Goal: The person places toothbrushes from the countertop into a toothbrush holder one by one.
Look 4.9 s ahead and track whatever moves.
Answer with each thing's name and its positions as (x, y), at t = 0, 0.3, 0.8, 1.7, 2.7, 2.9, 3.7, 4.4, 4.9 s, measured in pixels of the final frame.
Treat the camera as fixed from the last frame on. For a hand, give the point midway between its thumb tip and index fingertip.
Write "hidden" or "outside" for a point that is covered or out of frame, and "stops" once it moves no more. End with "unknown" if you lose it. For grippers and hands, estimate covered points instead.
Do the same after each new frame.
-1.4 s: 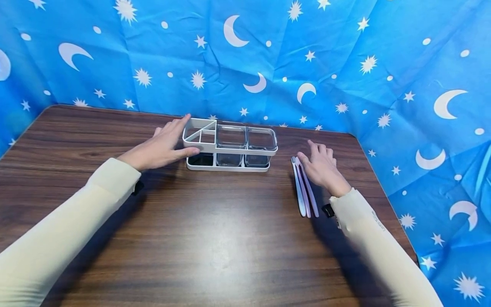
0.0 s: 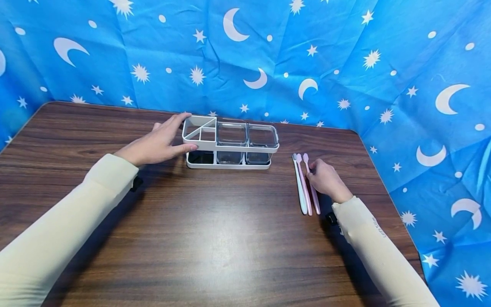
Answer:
pink toothbrush: (312, 184) (311, 183) (319, 174) (303, 144) (267, 129) (260, 125) (224, 120) (213, 116) (204, 122)
right hand: (298, 170) (298, 174) (308, 164) (294, 136) (260, 125) (254, 122) (223, 116) (207, 119) (197, 124)

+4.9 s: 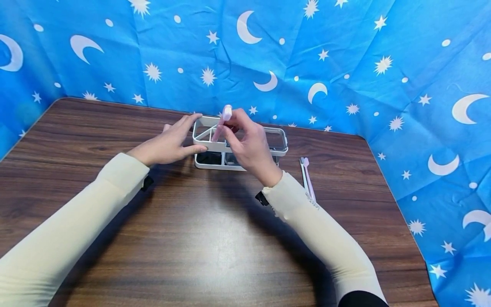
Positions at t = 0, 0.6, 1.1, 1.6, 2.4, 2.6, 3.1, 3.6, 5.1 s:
pink toothbrush: (221, 125) (216, 136) (224, 138) stops
right hand: (211, 126) (206, 133) (217, 131) (233, 130) (251, 131) (257, 130) (272, 132) (287, 139) (297, 158)

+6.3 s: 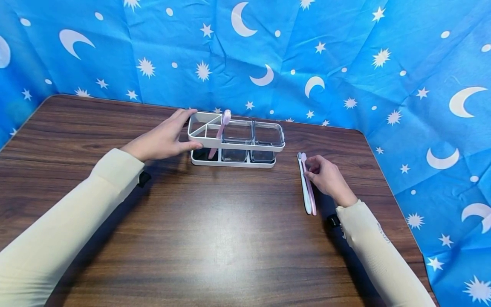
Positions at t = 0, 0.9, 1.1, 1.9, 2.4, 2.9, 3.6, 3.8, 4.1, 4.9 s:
pink toothbrush: (309, 184) (315, 182) (319, 178) (313, 143) (306, 134) (290, 128) (264, 126) (258, 124) (248, 121) (224, 122)
right hand: (294, 167) (300, 171) (304, 166) (302, 136) (295, 128) (280, 124) (254, 125) (248, 123) (239, 118) (214, 121)

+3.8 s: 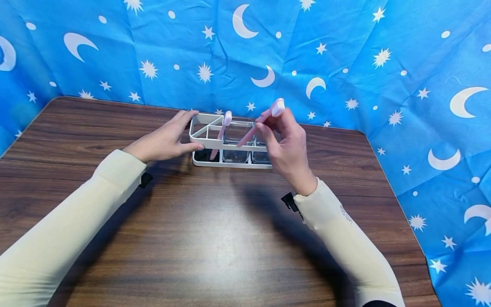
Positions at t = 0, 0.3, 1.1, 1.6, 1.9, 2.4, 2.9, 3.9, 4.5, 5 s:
pink toothbrush: (259, 124) (249, 121) (225, 122) (220, 134) stops
right hand: (249, 123) (240, 118) (215, 121) (211, 130) (210, 131) (218, 134) (233, 131) (274, 134) (283, 142) (288, 151)

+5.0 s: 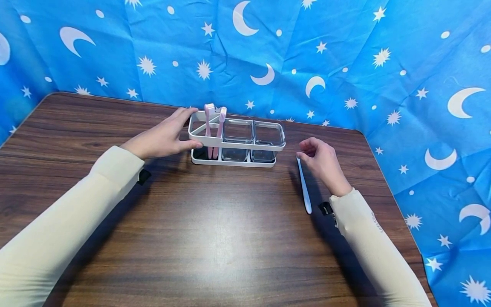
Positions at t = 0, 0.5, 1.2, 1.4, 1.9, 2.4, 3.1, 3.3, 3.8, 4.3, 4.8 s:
pale blue-white toothbrush: (303, 182) (303, 182) (304, 182) (303, 182) (307, 172) (309, 150) (308, 136) (305, 136) (298, 134) (291, 129) (251, 117)
right hand: (287, 150) (288, 162) (288, 170) (288, 170) (294, 162) (298, 143) (296, 133) (293, 133) (286, 132) (280, 128) (242, 115)

